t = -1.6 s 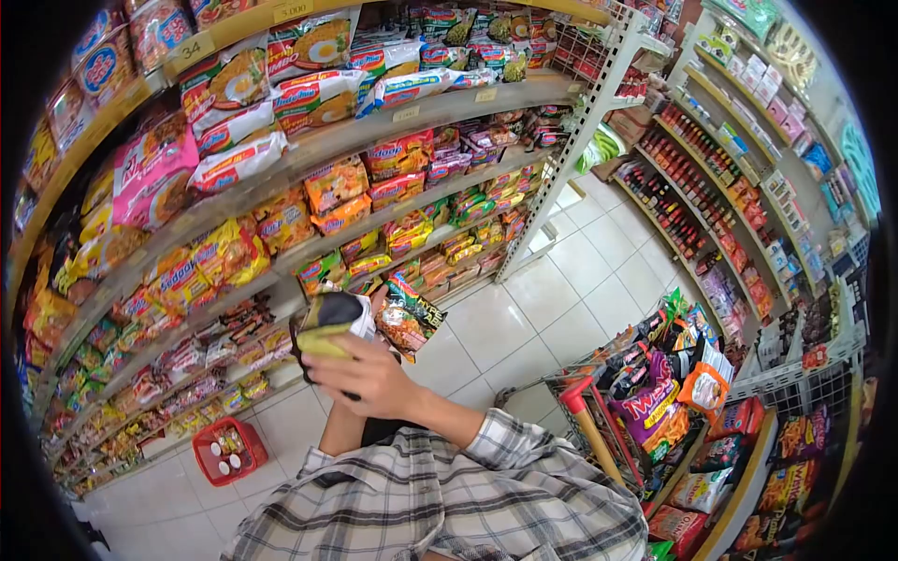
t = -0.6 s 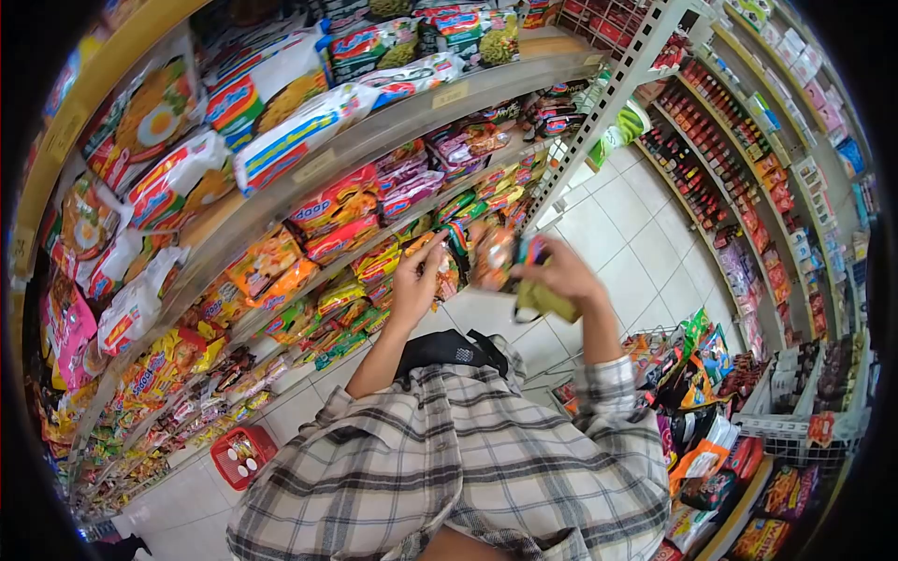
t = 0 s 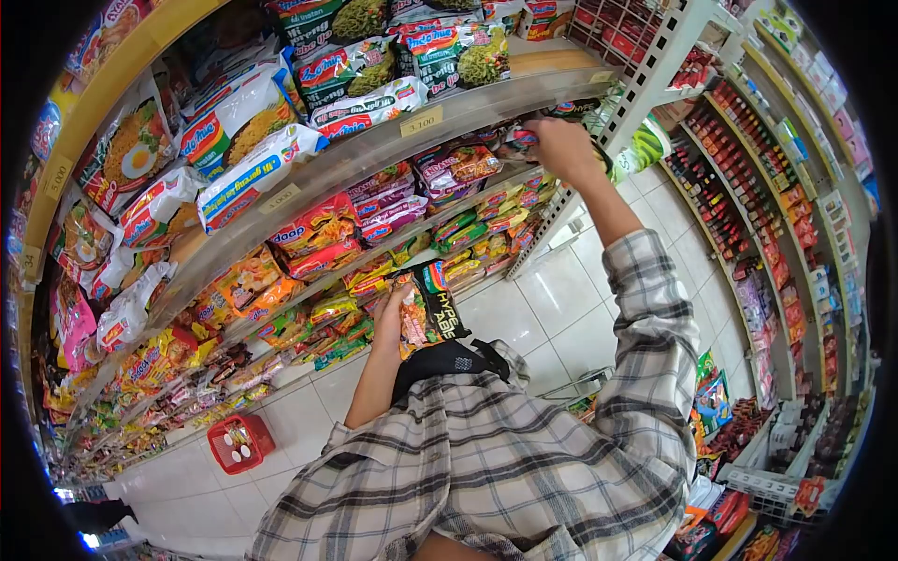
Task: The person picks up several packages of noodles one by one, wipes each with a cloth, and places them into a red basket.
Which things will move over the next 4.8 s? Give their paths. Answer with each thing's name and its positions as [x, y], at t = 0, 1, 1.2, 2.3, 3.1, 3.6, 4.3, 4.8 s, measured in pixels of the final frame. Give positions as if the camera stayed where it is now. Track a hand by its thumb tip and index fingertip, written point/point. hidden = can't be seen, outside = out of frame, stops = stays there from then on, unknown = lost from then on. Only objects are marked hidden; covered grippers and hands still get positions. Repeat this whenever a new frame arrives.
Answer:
yellow-green cloth with black trim: hidden [466, 264] [438, 293] [506, 277] [477, 326] [547, 305] [566, 196] [530, 231]
black Hype Abis noodle pack: [425, 307] [445, 304] [414, 278] [462, 287] [437, 273] [520, 245] [545, 140] [546, 143]
left hand: [406, 285]/[412, 281] [406, 274]/[447, 262] [387, 269]/[433, 258] [418, 260]/[448, 257] [406, 267]/[422, 252] [503, 251]/[487, 234] [534, 163]/[544, 132] [523, 143]/[561, 120]
right hand: [537, 146]/[532, 134] [469, 263]/[479, 245] [434, 342]/[428, 310] [518, 247]/[498, 248] [469, 285]/[456, 289] [538, 267]/[529, 258] [555, 156]/[562, 140] [524, 197]/[554, 163]

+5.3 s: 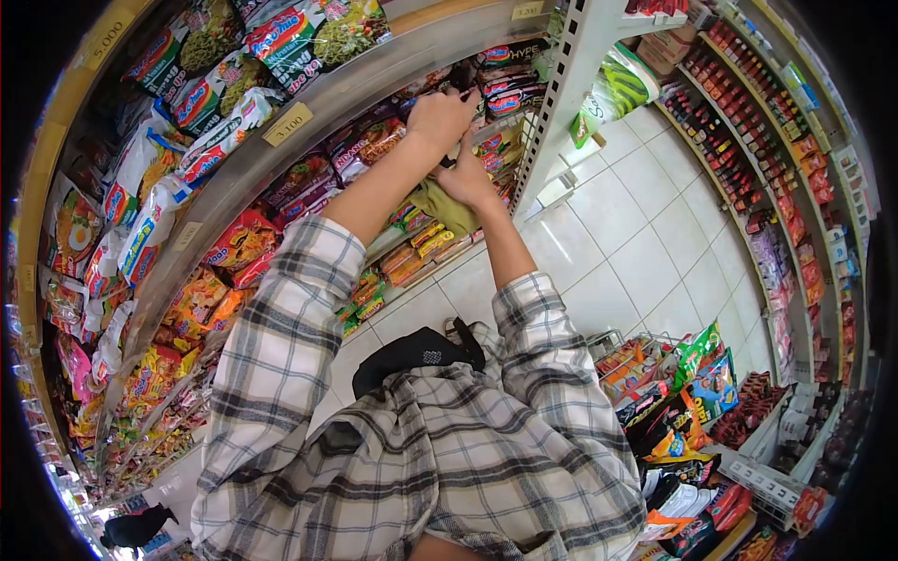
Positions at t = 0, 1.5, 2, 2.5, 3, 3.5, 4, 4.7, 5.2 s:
yellow-green cloth with black trim: [443, 206] [376, 415] [377, 510] [337, 509] [305, 506] [281, 503] [198, 539] [218, 558] [247, 560]
yellow noodle pack: hidden [265, 419] [265, 419] [265, 419] [258, 416] [233, 460] [218, 509] [235, 551] [240, 544]
left hand: [455, 116]/[476, 88] [370, 560]/outside [310, 539]/[312, 540] [244, 450]/[240, 450] [246, 432]/[243, 432] [217, 474]/[215, 469] [205, 531]/[207, 520] [210, 559]/[213, 545] [227, 556]/[233, 548]
right hand: [428, 167]/[477, 129] [369, 410]/[369, 406] [363, 502]/[373, 501] [284, 514]/[292, 515] [269, 512]/[275, 514] [276, 497]/[281, 494] [209, 547]/[195, 536] [207, 555]/[204, 545] [237, 556]/[237, 550]

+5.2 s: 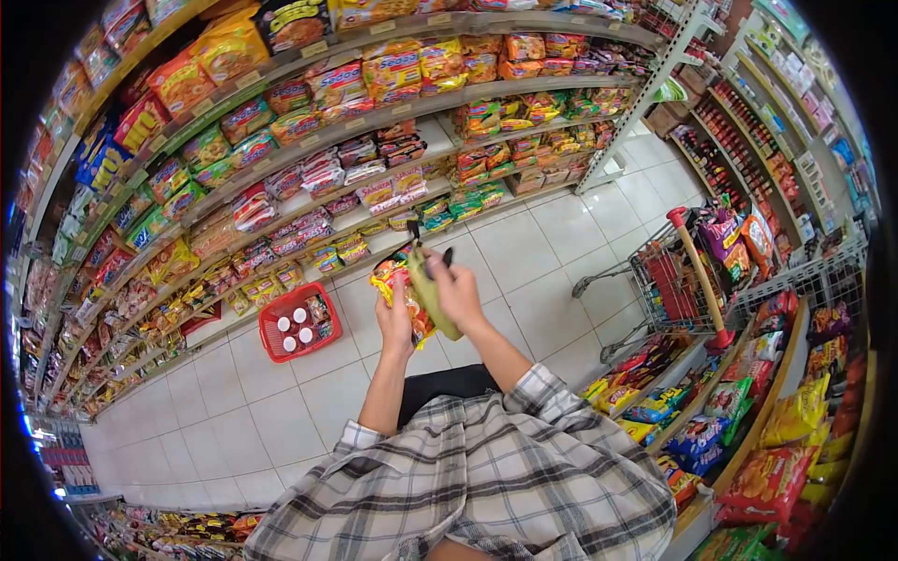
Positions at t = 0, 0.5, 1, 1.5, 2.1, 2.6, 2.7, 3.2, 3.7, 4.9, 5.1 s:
yellow-green cloth with black trim: [435, 292] [595, 225] [578, 188] [598, 142] [574, 129] [566, 108] [563, 109] [541, 125] [545, 72] [602, 96] [612, 100]
yellow noodle pack: [398, 292] [509, 256] [502, 205] [535, 174] [514, 169] [503, 140] [497, 144] [505, 138] stops
black Hype Abis noodle pack: hidden hidden hidden [538, 104] [519, 104] [504, 186] [506, 198] [502, 177] [526, 106] [591, 92] [600, 89]
left hand: [393, 276]/[404, 271] [539, 202]/[547, 214] [539, 139]/[555, 144] [538, 107]/[541, 111] [524, 102]/[524, 106] [498, 183]/[500, 187] [499, 195]/[501, 197] [503, 174]/[483, 184] [513, 98]/[514, 98] [578, 74]/[584, 82] [587, 75]/[599, 81]
right hand: [431, 264]/[422, 267] [600, 203]/[580, 198] [570, 163]/[562, 167] [586, 126]/[577, 122] [558, 114]/[553, 116] [539, 104]/[536, 100] [537, 105]/[533, 102] [528, 110]/[533, 112] [547, 75]/[545, 65] [600, 86]/[590, 86] [609, 86]/[598, 85]

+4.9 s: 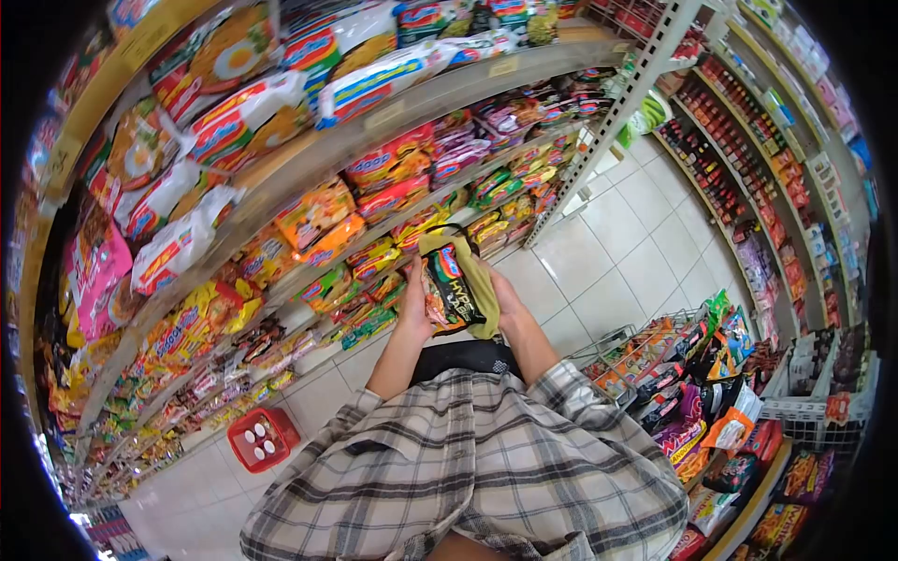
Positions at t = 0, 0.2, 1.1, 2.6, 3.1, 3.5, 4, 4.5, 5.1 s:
yellow-green cloth with black trim: [476, 285] [504, 275] [616, 133] hidden hidden hidden hidden hidden [225, 502]
black Hype Abis noodle pack: [449, 288] [478, 255] [602, 94] hidden hidden hidden hidden hidden hidden
black Hype Abis noodle pack: hidden hidden hidden [280, 428] [280, 428] [280, 428] [277, 425] [279, 429] [234, 499]
green and white Indomie noodle pack: hidden hidden hidden hidden hidden [303, 437] [303, 437] [297, 431] [250, 468]
left hand: [418, 256]/[441, 254] [452, 225]/[482, 224] [574, 175]/[575, 174] [339, 514]/[349, 508] [283, 501]/[294, 504] [260, 468]/[262, 471] [267, 433]/[263, 434] [267, 439]/[266, 437] [213, 511]/[210, 494]
right hand: [476, 256]/[454, 259] [500, 238]/[478, 240] [620, 102]/[618, 93] [473, 409]/[472, 401] [356, 438]/[360, 433] [338, 469]/[343, 463] [318, 509]/[323, 509] [319, 518]/[325, 519] [217, 496]/[216, 486]

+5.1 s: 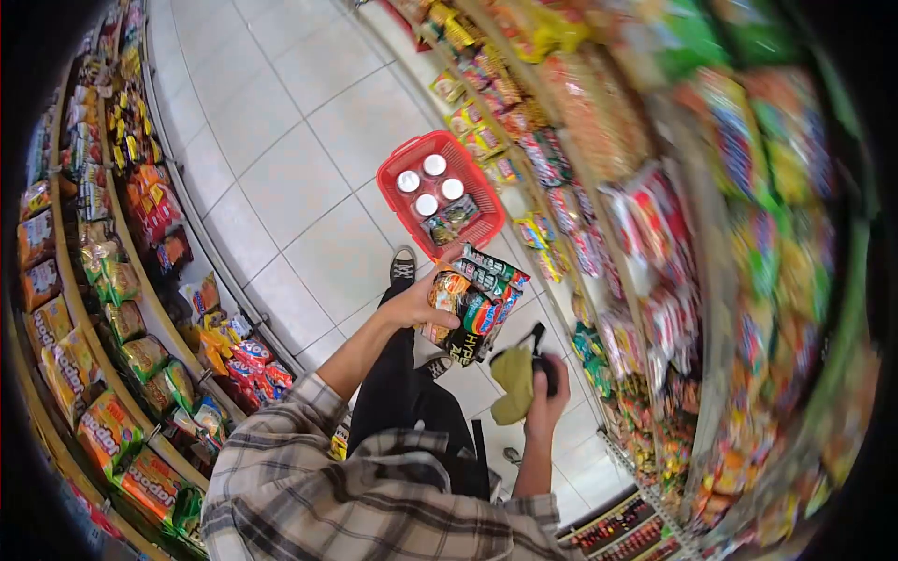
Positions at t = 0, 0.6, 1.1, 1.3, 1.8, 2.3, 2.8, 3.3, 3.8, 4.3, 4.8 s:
yellow-green cloth with black trim: [515, 381] outside outside outside outside outside outside outside outside [673, 557] [679, 544]
black Hype Abis noodle pack: [457, 311] [532, 530] [556, 539] [568, 543] [576, 546] [620, 557] [649, 545] [652, 544] [655, 546] [665, 528] [665, 540]
green and white Indomie noodle pack: [490, 290] [563, 447] [535, 466] [537, 455] [568, 483] [611, 504] [637, 515] [638, 509] [651, 509] [653, 498] [654, 509]
green and white Indomie noodle pack: [497, 266] [539, 451] outside [565, 555] outside [647, 559] [669, 556] [679, 539] [685, 541] [684, 529] [683, 540]
left hand: [457, 325]/[460, 251] outside/[557, 543] outside outside/[569, 556] outside outside outside/[658, 556] [673, 547]/[672, 539] [684, 548]/[678, 540] [686, 530]/[678, 529] [680, 545]/[682, 537]
right hand: [534, 371]/[548, 354] outside/[575, 554] outside outside outside outside outside/[655, 559] outside/[661, 557] outside/[668, 556] [673, 555]/[676, 557] [668, 548]/[680, 542]

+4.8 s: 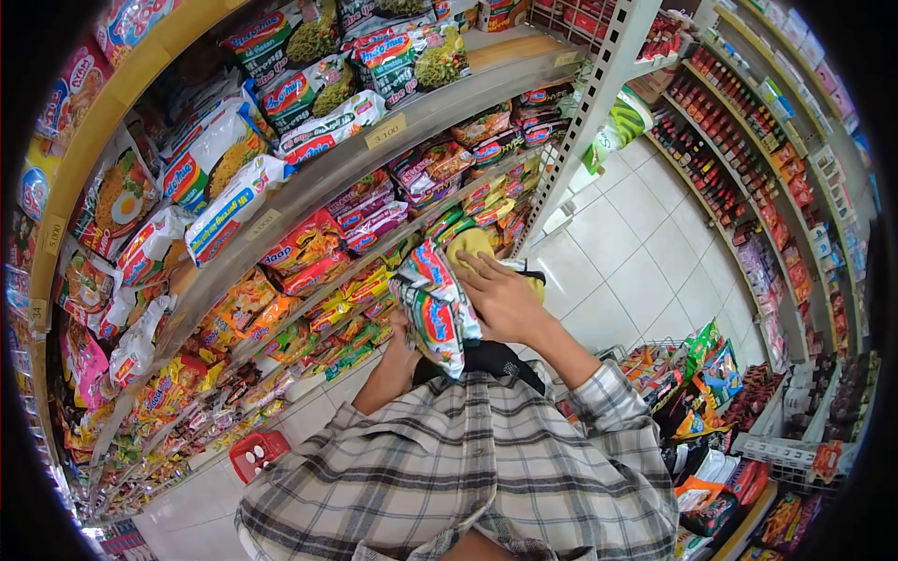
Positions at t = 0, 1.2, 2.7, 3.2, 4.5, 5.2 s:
yellow-green cloth with black trim: [480, 255] [459, 267] [501, 316] [436, 356] [573, 323] [532, 385]
black Hype Abis noodle pack: [514, 269] hidden [494, 275] [488, 297] [453, 334] [422, 385]
green and white Indomie noodle pack: [436, 320] [441, 313] [447, 302] [435, 307] [536, 256] [477, 392]
green and white Indomie noodle pack: [435, 272] [415, 291] [449, 256] [438, 273] [412, 345] [385, 379]
left hand: [403, 317]/[439, 268] [421, 282]/[456, 265] [384, 299]/[447, 265] [373, 313]/[440, 278] [397, 352]/[422, 334] [403, 379]/[425, 339]
right hand: [468, 315]/[451, 273] [459, 301]/[452, 274] [505, 306]/[519, 291] [428, 383]/[435, 377] [578, 310]/[583, 305] [494, 379]/[478, 332]

